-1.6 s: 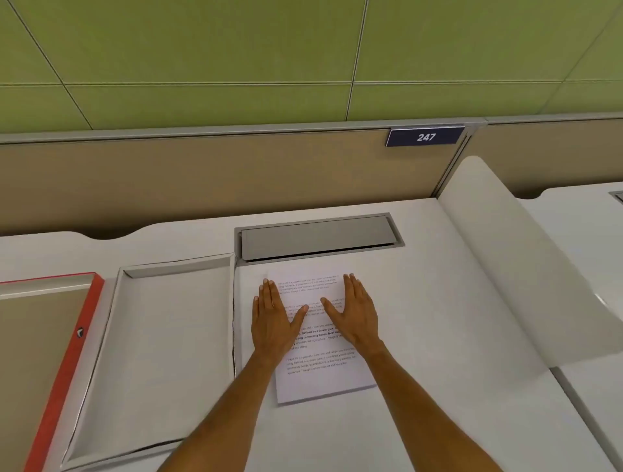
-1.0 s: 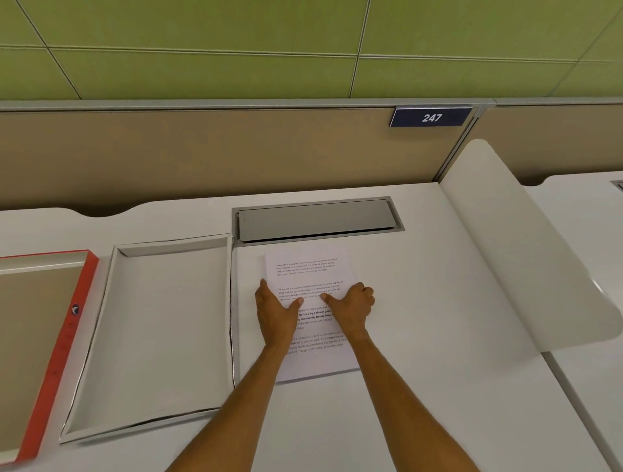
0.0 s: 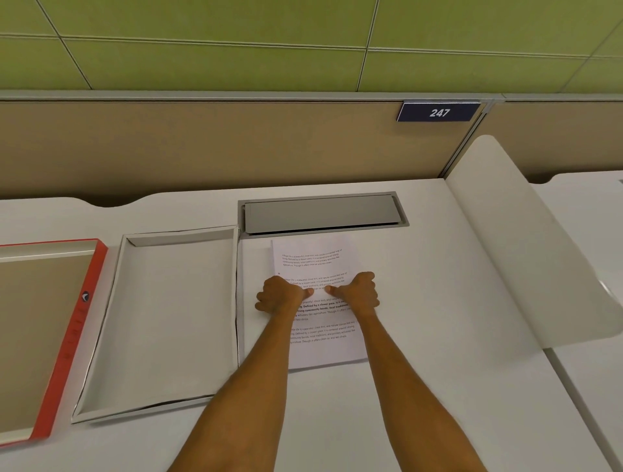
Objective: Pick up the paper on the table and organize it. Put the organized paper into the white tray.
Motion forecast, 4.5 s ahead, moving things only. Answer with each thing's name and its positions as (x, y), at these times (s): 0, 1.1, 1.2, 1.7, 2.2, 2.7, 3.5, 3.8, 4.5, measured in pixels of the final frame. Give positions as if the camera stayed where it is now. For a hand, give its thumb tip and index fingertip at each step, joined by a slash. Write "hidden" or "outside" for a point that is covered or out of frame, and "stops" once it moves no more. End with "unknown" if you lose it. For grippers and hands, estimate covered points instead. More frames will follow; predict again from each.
stack of printed paper: (320, 300) (330, 253) (332, 254) (334, 266) (333, 263) (324, 260) (245, 282) (193, 294) (166, 303)
left hand: (310, 287)/(280, 287) (315, 264)/(288, 255) (316, 267)/(289, 255) (317, 276)/(289, 259) (317, 281)/(282, 254) (307, 267)/(283, 258) (231, 272)/(211, 270) (182, 284)/(167, 280) (152, 297)/(141, 293)
right hand: (326, 287)/(360, 281) (340, 261)/(371, 254) (340, 264)/(374, 255) (340, 275)/(377, 258) (334, 278)/(376, 254) (328, 266)/(364, 257) (252, 271)/(293, 260) (205, 280)/(245, 269) (180, 295)/(212, 281)

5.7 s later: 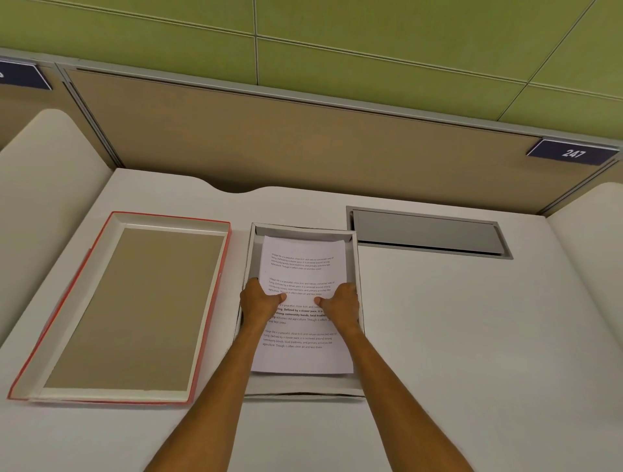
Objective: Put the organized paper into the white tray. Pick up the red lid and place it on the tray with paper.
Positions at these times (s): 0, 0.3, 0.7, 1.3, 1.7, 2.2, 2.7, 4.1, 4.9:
left hand: (285, 296)/(272, 288) (286, 297)/(268, 287) (286, 292)/(264, 287) (287, 296)/(265, 286) (310, 356)/(307, 361) (313, 354)/(308, 352) (310, 354)/(304, 356) (82, 309)/(58, 290) (54, 295)/(13, 275)
right hand: (314, 298)/(340, 290) (315, 299)/(340, 290) (315, 294)/(341, 286) (315, 288)/(340, 283) (305, 254)/(317, 233) (301, 255)/(304, 238) (298, 265)/(300, 242) (196, 320)/(213, 312) (143, 269)/(165, 264)

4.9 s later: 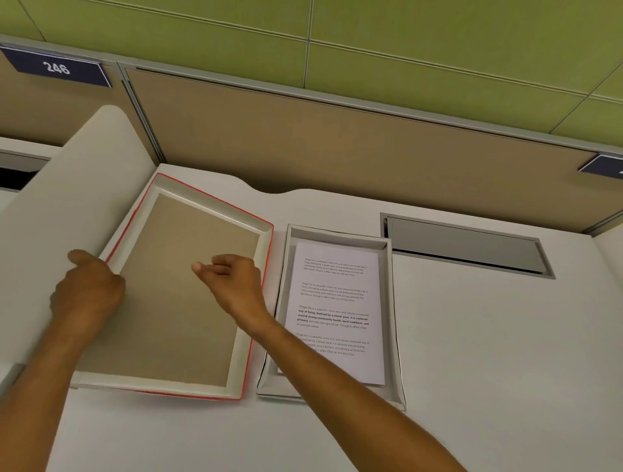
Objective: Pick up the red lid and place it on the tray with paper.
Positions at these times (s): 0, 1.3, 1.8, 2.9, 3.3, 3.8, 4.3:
red box lid: (175, 290) (284, 280) (338, 306) (338, 313) stops
left hand: (106, 282)/(71, 261) (224, 264)/(242, 275) (277, 274)/(273, 259) (293, 278)/(273, 254) (319, 287)/(299, 257) (320, 291)/(299, 265) (319, 293)/(299, 265)
right hand: (194, 264)/(211, 261) (359, 233)/(350, 231) (413, 289)/(407, 287) (389, 291)/(410, 271) (365, 298)/(386, 273) (361, 301)/(382, 275) (361, 301)/(383, 276)

